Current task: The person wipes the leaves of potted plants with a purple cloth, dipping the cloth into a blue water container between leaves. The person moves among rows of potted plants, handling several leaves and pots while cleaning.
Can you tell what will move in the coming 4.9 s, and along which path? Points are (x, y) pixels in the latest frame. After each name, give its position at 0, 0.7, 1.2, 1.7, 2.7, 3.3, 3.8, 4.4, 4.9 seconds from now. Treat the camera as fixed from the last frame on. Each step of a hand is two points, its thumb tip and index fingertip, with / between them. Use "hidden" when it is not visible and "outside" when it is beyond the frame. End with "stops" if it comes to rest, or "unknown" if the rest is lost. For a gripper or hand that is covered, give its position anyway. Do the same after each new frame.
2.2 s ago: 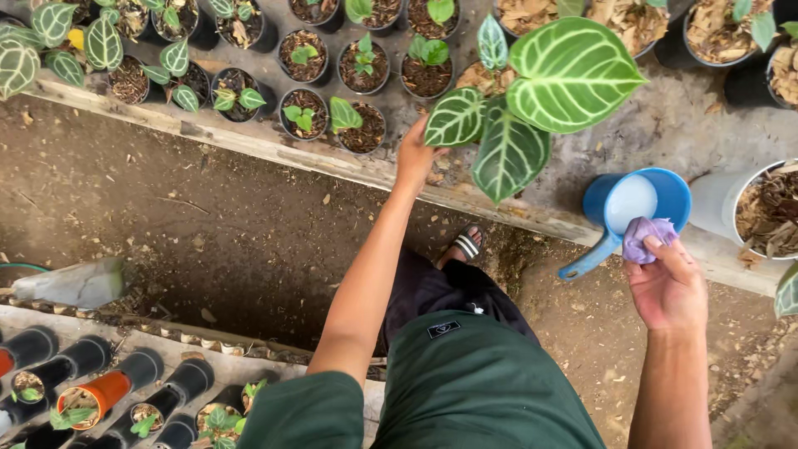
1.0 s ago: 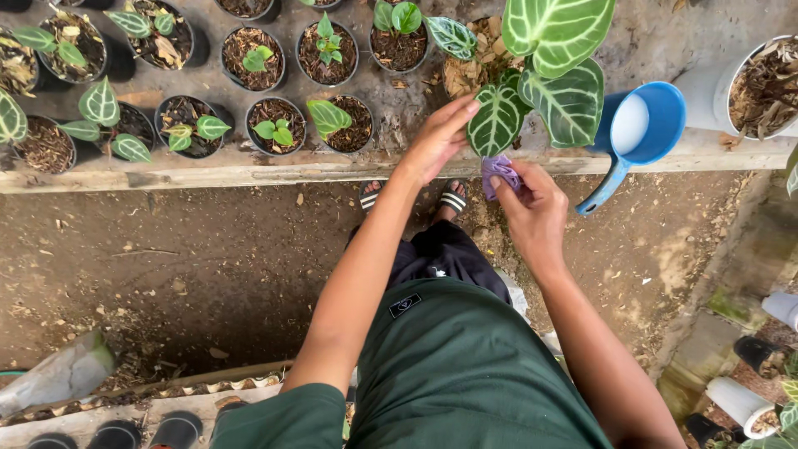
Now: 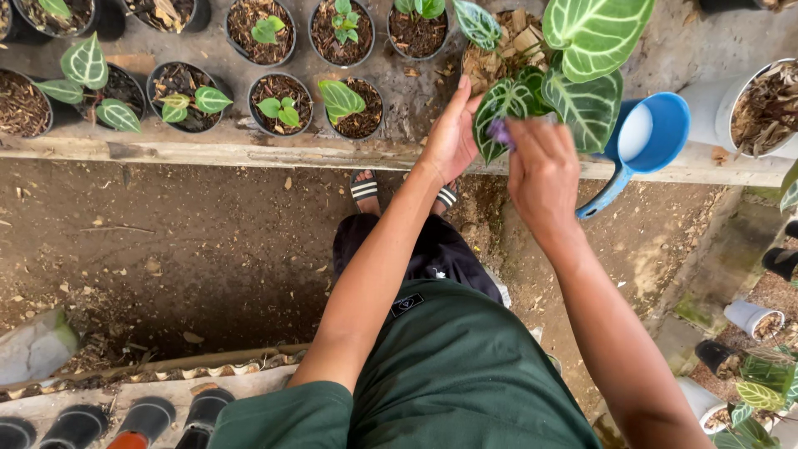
purple cloth: (500, 131) (517, 113) (501, 110) (501, 109) (511, 132) (521, 132) (510, 128) (501, 122) (576, 177)
left hand: (459, 82)/(507, 95) (443, 86)/(496, 85) (490, 99)/(508, 84) (488, 94)/(505, 89) (482, 105)/(495, 89) (484, 107)/(490, 86) (489, 105)/(498, 89) (481, 103)/(493, 87) (445, 143)/(471, 102)
right hand: (518, 142)/(508, 121) (521, 122)/(522, 100) (520, 120)/(516, 95) (514, 123)/(517, 98) (522, 149)/(518, 128) (528, 148)/(530, 125) (525, 144)/(519, 119) (519, 140)/(514, 122) (576, 180)/(571, 172)

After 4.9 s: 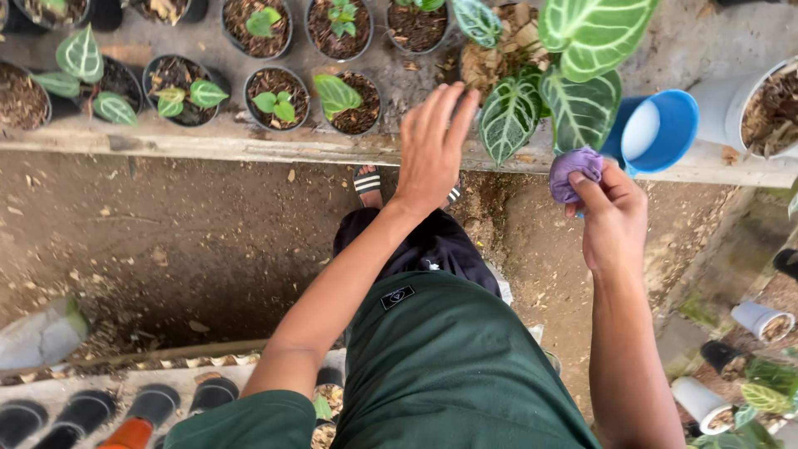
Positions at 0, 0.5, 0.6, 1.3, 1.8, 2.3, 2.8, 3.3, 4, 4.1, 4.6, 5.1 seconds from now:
purple cloth: (574, 173) (694, 157) (682, 143) (681, 166) (488, 113) (506, 72) (493, 114) (512, 86) (532, 103) (533, 99) (502, 123) (505, 84)
potted plant with large white-veined leaves: (519, 56) (554, 75) (569, 71) (544, 64) (533, 52) (533, 50) (533, 54) (533, 52) (531, 54) (535, 50) (523, 66) (526, 62)
left hand: (442, 136)/(469, 94) (510, 142)/(534, 119) (525, 136)/(544, 111) (473, 89)/(481, 85) (451, 83)/(474, 87) (457, 87)/(481, 89) (458, 86)/(481, 95) (457, 96)/(479, 97) (461, 95)/(487, 96) (465, 97)/(488, 98) (482, 91)/(480, 77) (474, 105)/(483, 76)
right hand: (574, 176)/(569, 168) (686, 155)/(689, 151) (676, 144)/(682, 139) (675, 166)/(683, 158) (502, 128)/(496, 101) (510, 98)/(514, 70) (508, 118)/(505, 98) (515, 111)/(518, 87) (533, 103)/(541, 91) (528, 107)/(536, 98) (510, 131)/(515, 112) (517, 89)/(517, 80)

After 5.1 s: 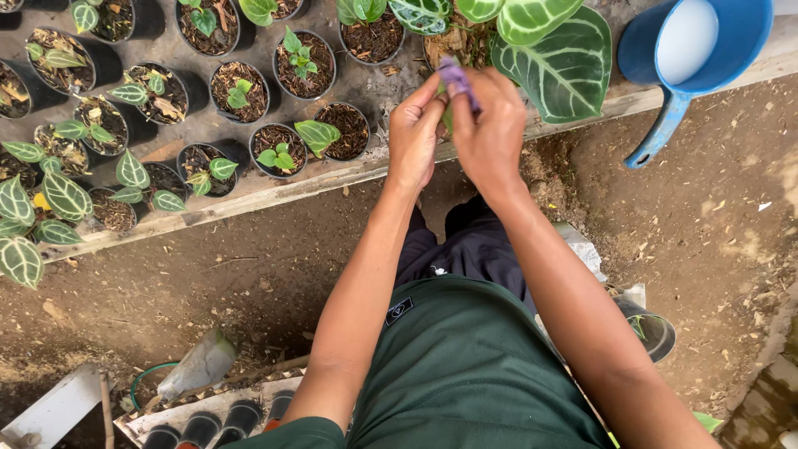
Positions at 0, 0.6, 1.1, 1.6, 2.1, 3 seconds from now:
purple cloth: (455, 80) (438, 84) (477, 102) (425, 145) (430, 179) (460, 87)
left hand: (446, 101)/(448, 67) (439, 98)/(446, 62) (449, 91)/(449, 63) (428, 79)/(444, 76) (418, 79)/(436, 72) (411, 77)/(426, 73)
right hand: (468, 81)/(467, 70) (454, 94)/(449, 73) (471, 107)/(471, 93) (452, 150)/(433, 132) (442, 178)/(435, 163) (467, 92)/(460, 71)

